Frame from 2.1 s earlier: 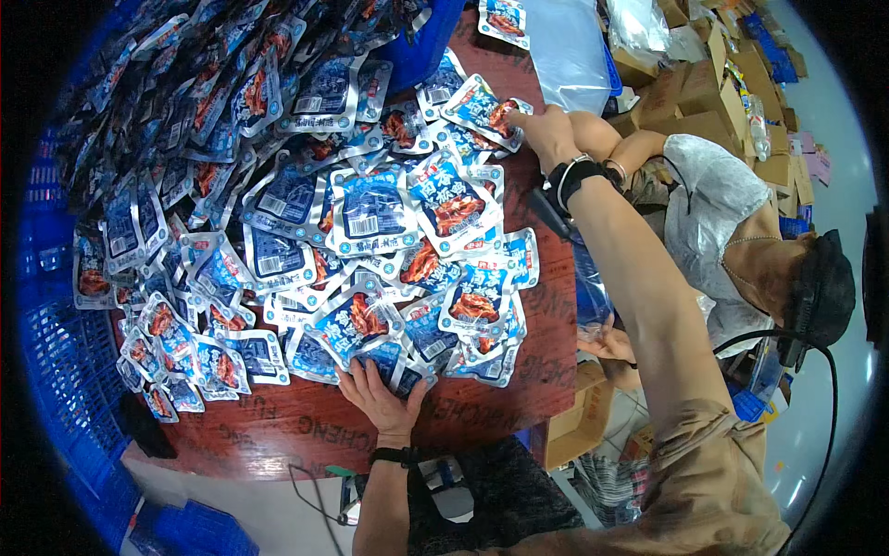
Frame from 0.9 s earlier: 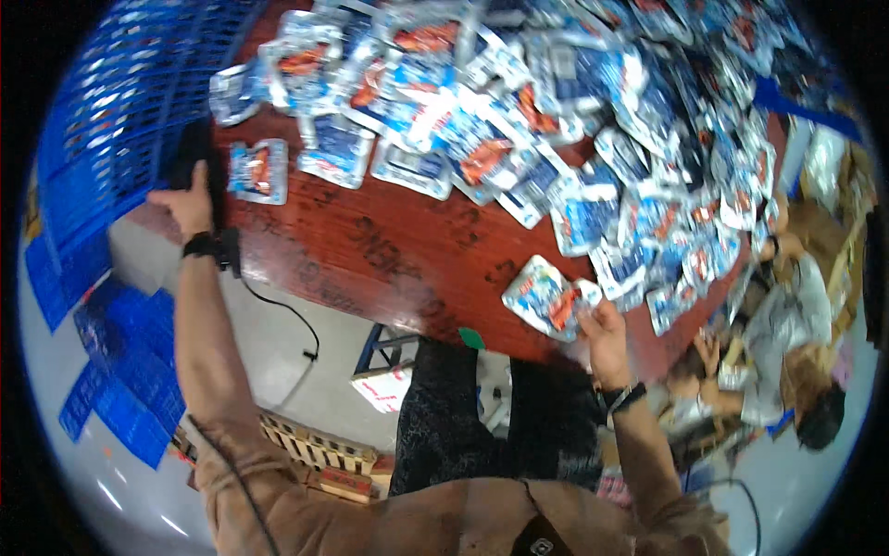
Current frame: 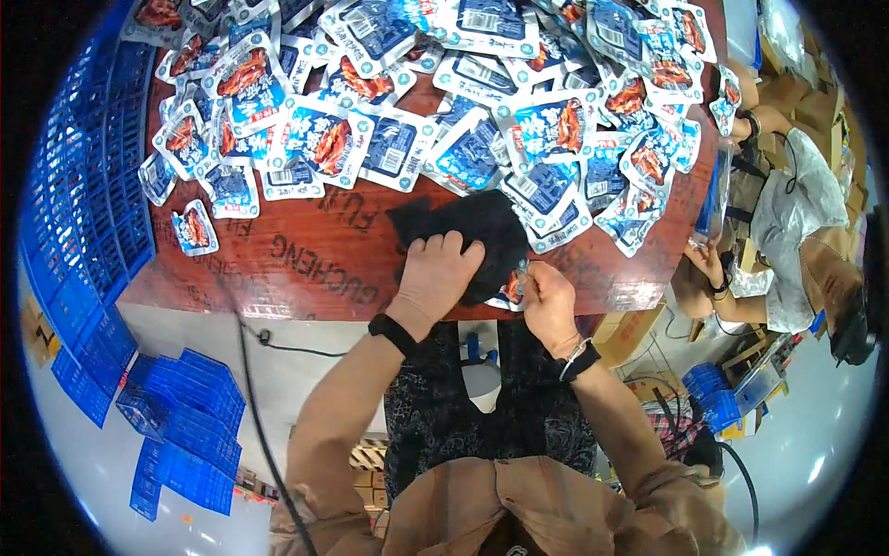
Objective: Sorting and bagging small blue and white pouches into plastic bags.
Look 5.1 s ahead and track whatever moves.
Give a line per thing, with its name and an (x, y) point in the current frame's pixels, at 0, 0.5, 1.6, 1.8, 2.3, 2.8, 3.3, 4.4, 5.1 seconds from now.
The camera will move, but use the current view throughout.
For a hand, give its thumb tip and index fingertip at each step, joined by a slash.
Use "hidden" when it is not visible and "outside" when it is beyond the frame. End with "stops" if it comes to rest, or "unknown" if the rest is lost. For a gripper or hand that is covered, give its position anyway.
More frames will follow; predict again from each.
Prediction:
black cloth: (469, 236) (483, 240) (504, 254) (505, 240) (515, 245) (525, 238) (530, 245) (536, 262) (515, 260)
blue and white pouch: (508, 285) (555, 292) (532, 295) (555, 281) (536, 288) (532, 289) (572, 279) (604, 236) (640, 223)
left hand: (461, 268)/(471, 246) (450, 275)/(450, 239) (521, 265)/(522, 261) (507, 264)/(508, 257) (526, 274)/(518, 254) (513, 265)/(507, 249) (517, 267)/(503, 246) (507, 275)/(496, 267) (513, 274)/(491, 263)
right hand: (526, 278)/(527, 273) (591, 294)/(585, 284) (557, 276)/(558, 270) (581, 283)/(579, 280) (558, 279)/(556, 273) (548, 281)/(545, 269) (600, 287)/(599, 275) (637, 248)/(638, 237) (675, 184)/(682, 172)

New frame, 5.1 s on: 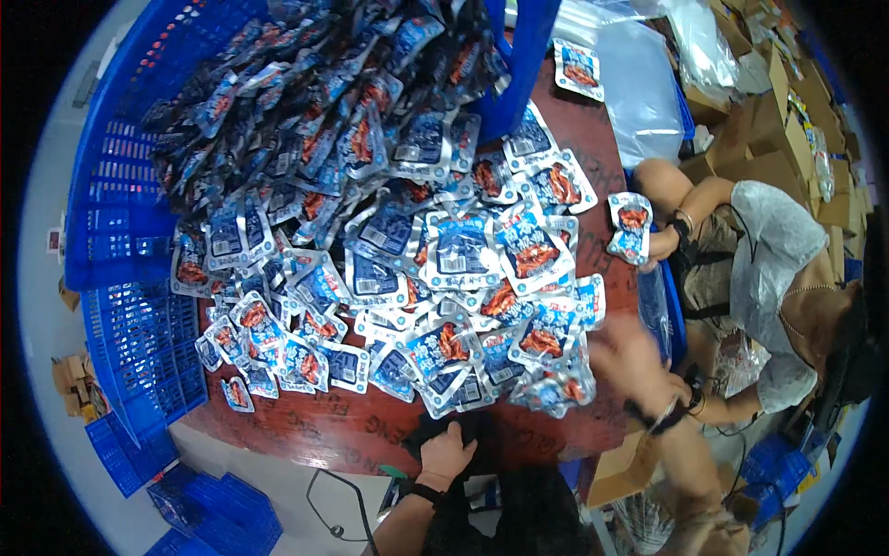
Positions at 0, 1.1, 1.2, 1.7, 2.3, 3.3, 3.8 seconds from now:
black cloth: (450, 435) (454, 437) (450, 431) (451, 430) (291, 422) (255, 391) (255, 391)
blue and white pouch: (567, 386) (605, 399) stops
blue and white pouch: hidden (489, 427) (490, 432) (540, 441) (558, 408) hidden hidden
bunch of blue and white pouches: hidden (504, 318) (504, 318) (504, 318) (504, 318) (551, 337) (636, 342)
left hand: (473, 441)/(452, 434) (458, 453)/(446, 440) (478, 454)/(463, 439) (470, 453)/(458, 441) (271, 438)/(252, 424) (574, 382)/(546, 362) (636, 352)/(649, 334)
right hand: (585, 346)/(595, 329) (503, 432)/(500, 425) (491, 440)/(488, 430) (553, 445)/(552, 432) (580, 421)/(581, 406) (541, 325)/(535, 283) (655, 343)/(662, 317)

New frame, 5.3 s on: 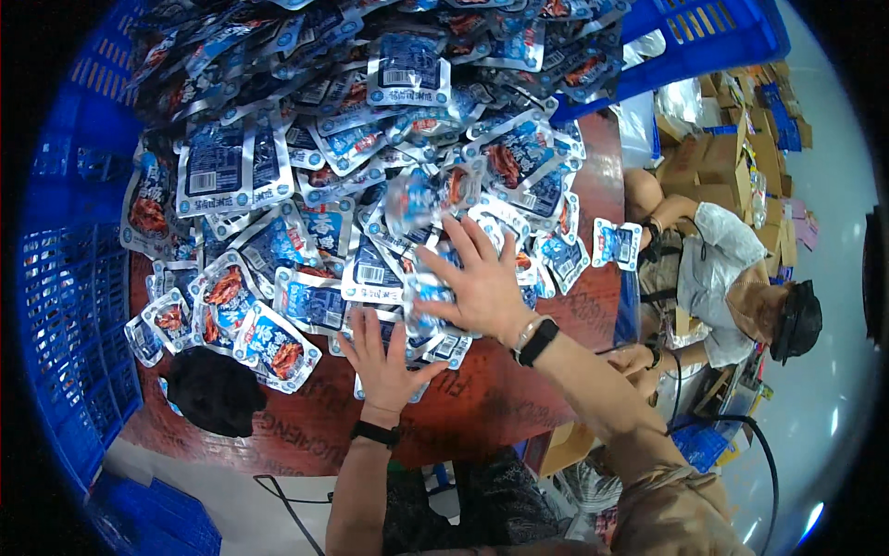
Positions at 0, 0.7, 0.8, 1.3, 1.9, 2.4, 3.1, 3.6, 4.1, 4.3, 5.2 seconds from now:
bunch of blue and white pouches: (431, 257) (458, 281) (472, 281) (516, 303) (595, 321) (588, 330) (602, 295) hidden hidden hidden hidden
bunch of blue and white pouches: hidden hidden hidden (430, 243) (430, 243) (430, 243) (430, 243) (430, 243) (427, 291) (491, 309) (606, 281)
left hand: (444, 362)/(398, 319) (460, 398)/(394, 378) (475, 409)/(422, 384) (541, 378)/(526, 344) (593, 380)/(605, 352) (580, 393)/(583, 365) (605, 337)/(601, 329) (347, 372)/(276, 369) (450, 371)/(428, 321) (497, 385)/(493, 353) (628, 348)/(632, 336)
right hand: (424, 304)/(425, 249) (521, 218)/(538, 181) (553, 159)/(566, 141) (527, 326)/(523, 287) (609, 326)/(618, 302) (600, 350)/(603, 330) (622, 355)/(622, 340) (585, 340)/(599, 309) (422, 305)/(394, 246) (490, 332)/(486, 280) (635, 245)/(644, 215)

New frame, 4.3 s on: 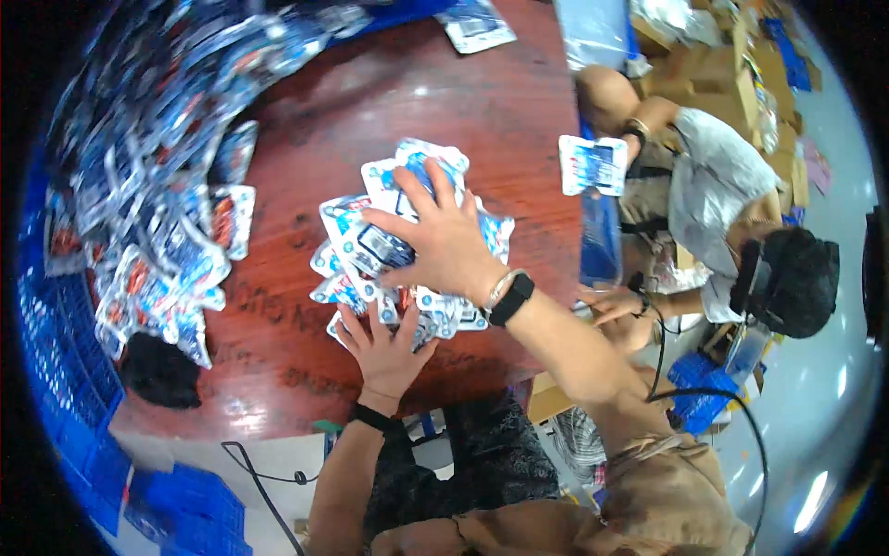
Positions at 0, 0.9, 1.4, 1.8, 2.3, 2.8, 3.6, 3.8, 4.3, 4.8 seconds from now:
black cloth: (160, 371) (160, 371) (160, 371) (160, 371) (160, 371) (272, 363) (381, 276) (373, 286) (403, 285) (328, 350)
bunch of blue and white pouches: (406, 247) (572, 204) (554, 257) (560, 253) hidden hidden hidden hidden hidden hidden
blue and white pouch: hidden (586, 218) (565, 268) (566, 262) (578, 240) (404, 313) (507, 339) (510, 339) (472, 347) (589, 267)
left hand: (435, 335)/(417, 300) (613, 288)/(619, 273) (560, 337)/(574, 322) (570, 331)/(582, 317) (218, 353)/(196, 355) (344, 384)/(317, 366) (389, 324)/(388, 287) (385, 338)/(374, 307) (446, 332)/(455, 307) (301, 413)/(290, 400)
right hand: (398, 276)/(377, 213) (601, 154)/(613, 116) (552, 268)/(569, 220) (561, 268)/(582, 228) (598, 261)/(600, 255) (438, 316)/(434, 301) (534, 329)/(530, 321) (535, 331)/(531, 323) (497, 329)/(490, 323) (623, 281)/(634, 256)

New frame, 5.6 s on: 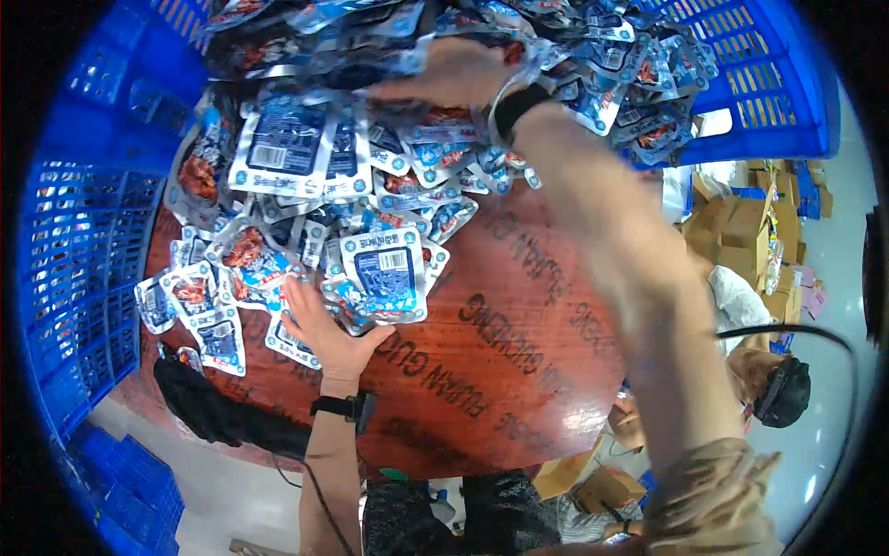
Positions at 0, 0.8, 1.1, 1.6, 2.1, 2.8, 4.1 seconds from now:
black cloth: (225, 413) (225, 413) (225, 413) (225, 413) (225, 413) (245, 439) (482, 419)
bunch of blue and white pouches: (375, 76) (402, 124) (376, 214) (389, 302) stops
blue and white pouch: hidden hidden hidden hidden (612, 233) (592, 263) (592, 263)
blue and white pouch: hidden hidden hidden hidden hidden (564, 392) (581, 430)
left hand: (389, 324)/(298, 282) (478, 388)/(469, 358) (469, 388)/(466, 362) (476, 390)/(480, 364) (430, 422)/(427, 409) (266, 474)/(240, 457) (545, 392)/(551, 383)
right hand: (376, 113)/(412, 81) (496, 156)/(507, 122) (366, 288)/(359, 247) (509, 153)/(537, 137) (616, 275)/(613, 290) (560, 399)/(584, 367) (569, 440)/(561, 424)

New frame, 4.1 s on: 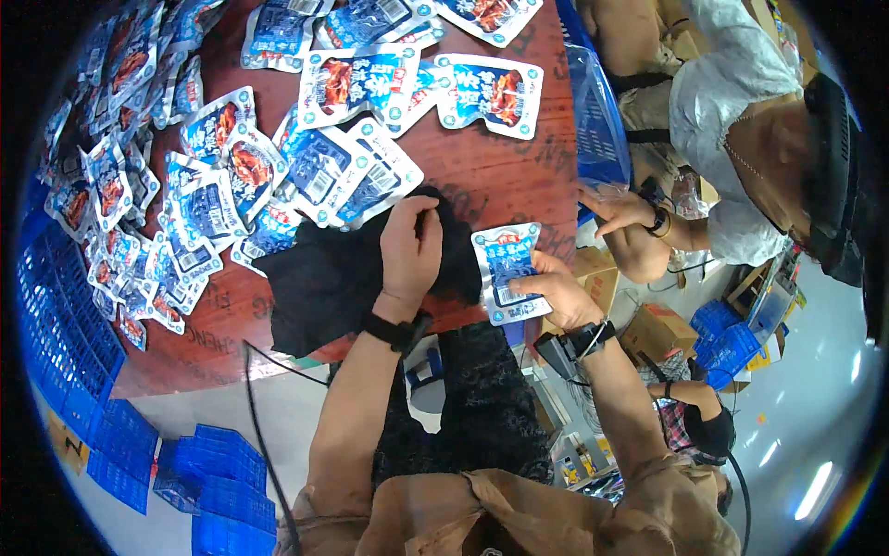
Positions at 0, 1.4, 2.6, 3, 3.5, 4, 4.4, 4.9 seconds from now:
black cloth: (358, 275) (346, 274) (349, 278) (384, 258) (370, 256) (330, 285) (299, 327) (310, 297)
blue and white pouch: (511, 271) (504, 224) (531, 238) (528, 222) (528, 222) hidden hidden hidden
blue and white pouch: hidden (502, 161) (502, 161) (502, 161) (454, 181) (499, 197) (471, 199) (334, 240)
left hand: (438, 218)/(441, 203) (435, 250)/(431, 207) (381, 255)/(373, 220) (380, 267)/(357, 220) (461, 233)/(451, 197) (413, 297)/(413, 271) (269, 360)/(269, 329) (328, 298)/(316, 278)
right hand: (509, 287)/(495, 264) (532, 240)/(523, 211) (526, 249)/(526, 224) (538, 194)/(568, 166) (469, 232)/(465, 222) (524, 213)/(518, 201) (497, 215)/(489, 206) (349, 250)/(346, 248)

